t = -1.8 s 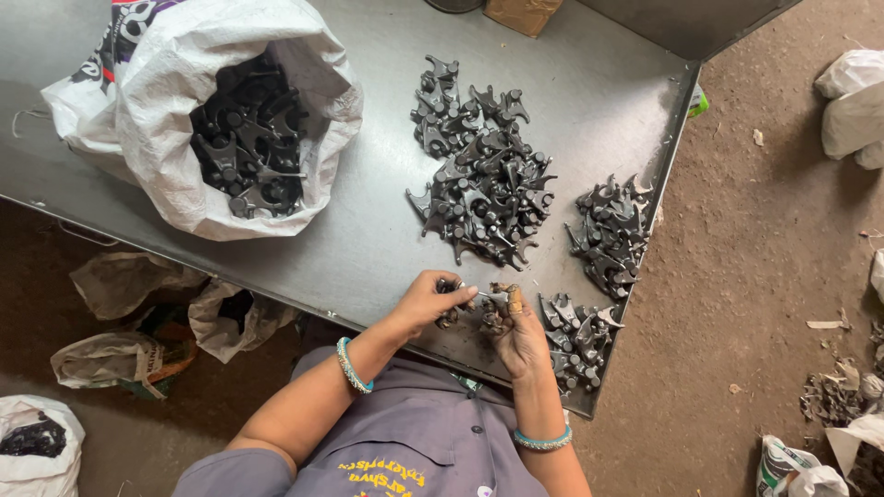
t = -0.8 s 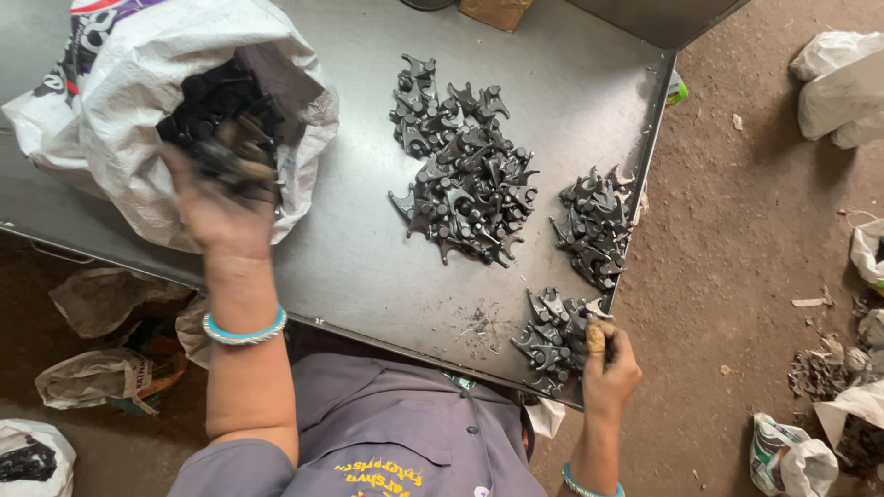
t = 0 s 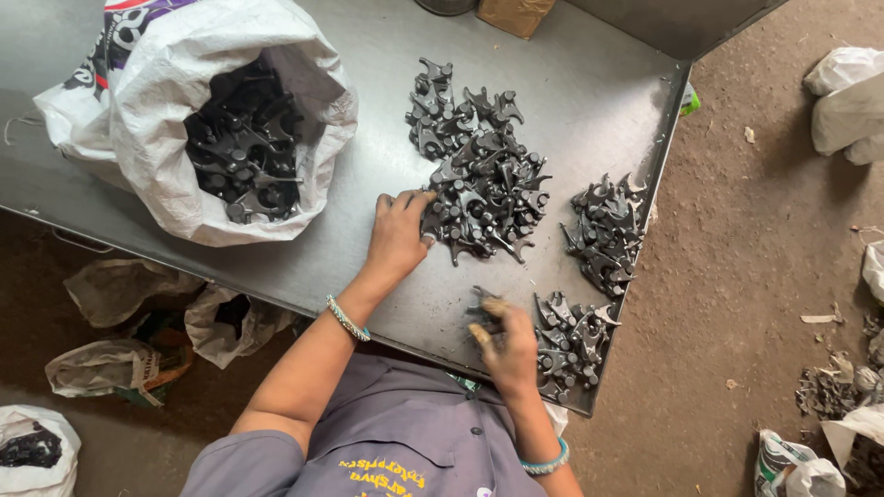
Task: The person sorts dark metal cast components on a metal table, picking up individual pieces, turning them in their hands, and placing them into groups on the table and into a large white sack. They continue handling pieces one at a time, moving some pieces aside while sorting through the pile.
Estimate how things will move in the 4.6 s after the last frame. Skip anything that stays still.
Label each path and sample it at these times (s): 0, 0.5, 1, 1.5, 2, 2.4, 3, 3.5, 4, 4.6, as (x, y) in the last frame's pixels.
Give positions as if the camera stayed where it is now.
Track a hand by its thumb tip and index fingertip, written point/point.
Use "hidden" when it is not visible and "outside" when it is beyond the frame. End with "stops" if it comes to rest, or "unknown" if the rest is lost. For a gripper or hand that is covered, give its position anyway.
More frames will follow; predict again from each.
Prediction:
dark metal fork casting: (488, 308) (492, 303) (492, 303) (487, 309) (601, 321) hidden hidden hidden hidden hidden
left hand: (432, 240)/(435, 189) (454, 290)/(444, 238) (481, 296)/(476, 289) (485, 314)/(476, 293) (424, 275)/(422, 225) (436, 280)/(425, 222) (457, 280)/(432, 223) (454, 267)/(431, 219) (486, 295)/(485, 287) (476, 301)/(473, 287)
right hand: (478, 324)/(493, 305) (482, 314)/(497, 294) (508, 289)/(495, 284) (507, 306)/(506, 295) (578, 320)/(600, 313) (530, 326)/(549, 305) (488, 298)/(497, 284) (480, 306)/(499, 295) (510, 297)/(497, 287) (485, 317)/(504, 293)

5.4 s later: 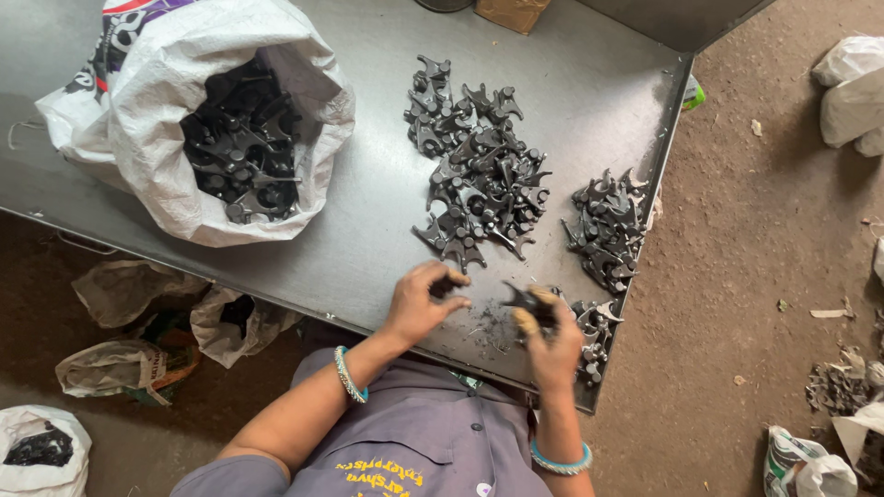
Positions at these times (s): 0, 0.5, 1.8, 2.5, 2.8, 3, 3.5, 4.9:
dark metal fork casting: hidden hidden (473, 262) (449, 263) (453, 275) (464, 279) (449, 287) (431, 274)
dark metal fork casting: hidden hidden hidden (476, 272) (498, 289) (504, 295) (474, 286) (446, 260)
left hand: (469, 304)/(465, 282) (442, 273)/(437, 209) (480, 294)/(476, 281) (460, 275)/(451, 250) (460, 286)/(455, 262) (474, 281)/(469, 264) (470, 248)/(473, 258) (444, 245)/(461, 251)
right hand: (517, 312)/(534, 291) (486, 294)/(502, 262) (503, 306)/(508, 278) (463, 286)/(478, 257) (478, 305)/(505, 282) (498, 317)/(516, 289) (481, 302)/(490, 272) (477, 293)/(492, 260)

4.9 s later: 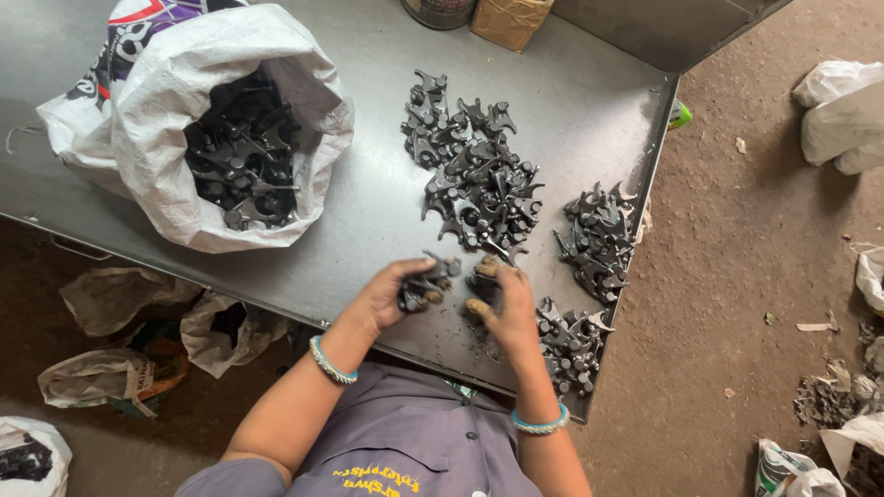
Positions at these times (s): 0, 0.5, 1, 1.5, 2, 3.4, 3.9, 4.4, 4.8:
handful of dark metal castings: hidden hidden hidden hidden hidden (431, 298) (405, 276) (433, 302) (447, 324)
left hand: (438, 254)/(456, 261) (209, 149)/(275, 121) (469, 277)/(465, 280) (457, 259)/(465, 271) (454, 208)/(442, 166) (442, 261)/(452, 268) (406, 235)/(426, 250) (455, 285)/(460, 280) (473, 291)/(469, 298)
right hand: (471, 302)/(485, 270) (494, 308)/(499, 275) (497, 294)/(493, 279) (491, 288)/(487, 285) (452, 269)/(470, 247) (460, 282)/(476, 254) (469, 308)/(491, 283) (478, 322)/(499, 295) (505, 302)/(502, 284)

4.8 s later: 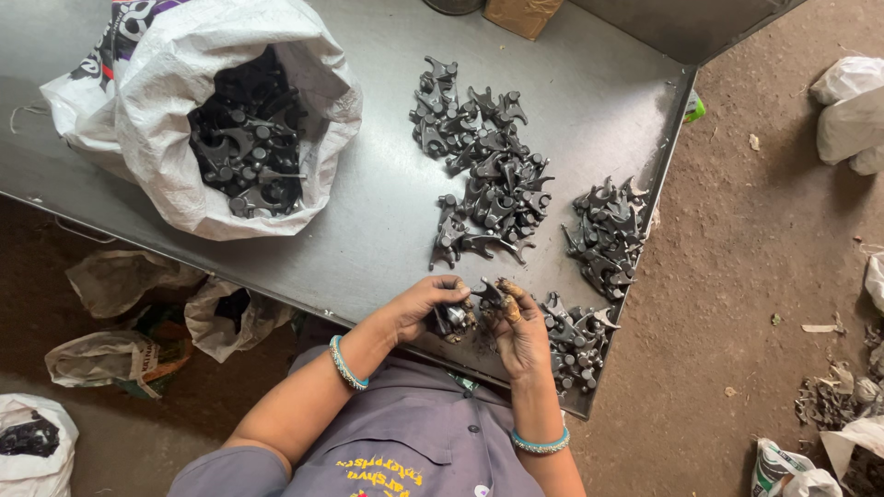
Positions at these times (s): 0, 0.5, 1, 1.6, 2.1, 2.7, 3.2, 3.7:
handful of dark metal castings: (450, 316) (451, 316) (440, 307) (440, 317) (255, 138) hidden hidden hidden
dark metal fork casting: (492, 295) (494, 298) (502, 293) (466, 305) hidden hidden hidden hidden
dark metal fork casting: hidden hidden hidden hidden (452, 243) (482, 287) (442, 303) hidden
left hand: (477, 284)/(474, 291) (476, 284)/(471, 290) (460, 278)/(455, 281) (460, 270)/(469, 286) (184, 138)/(245, 101) (407, 215)/(385, 175) (453, 262)/(464, 285) (437, 265)/(435, 224)
right hand: (509, 295)/(507, 277) (513, 288)/(505, 287) (517, 296)/(509, 288) (462, 298)/(473, 283) (428, 254)/(447, 235) (507, 287)/(491, 276) (472, 279)/(475, 272) (473, 277)/(478, 250)

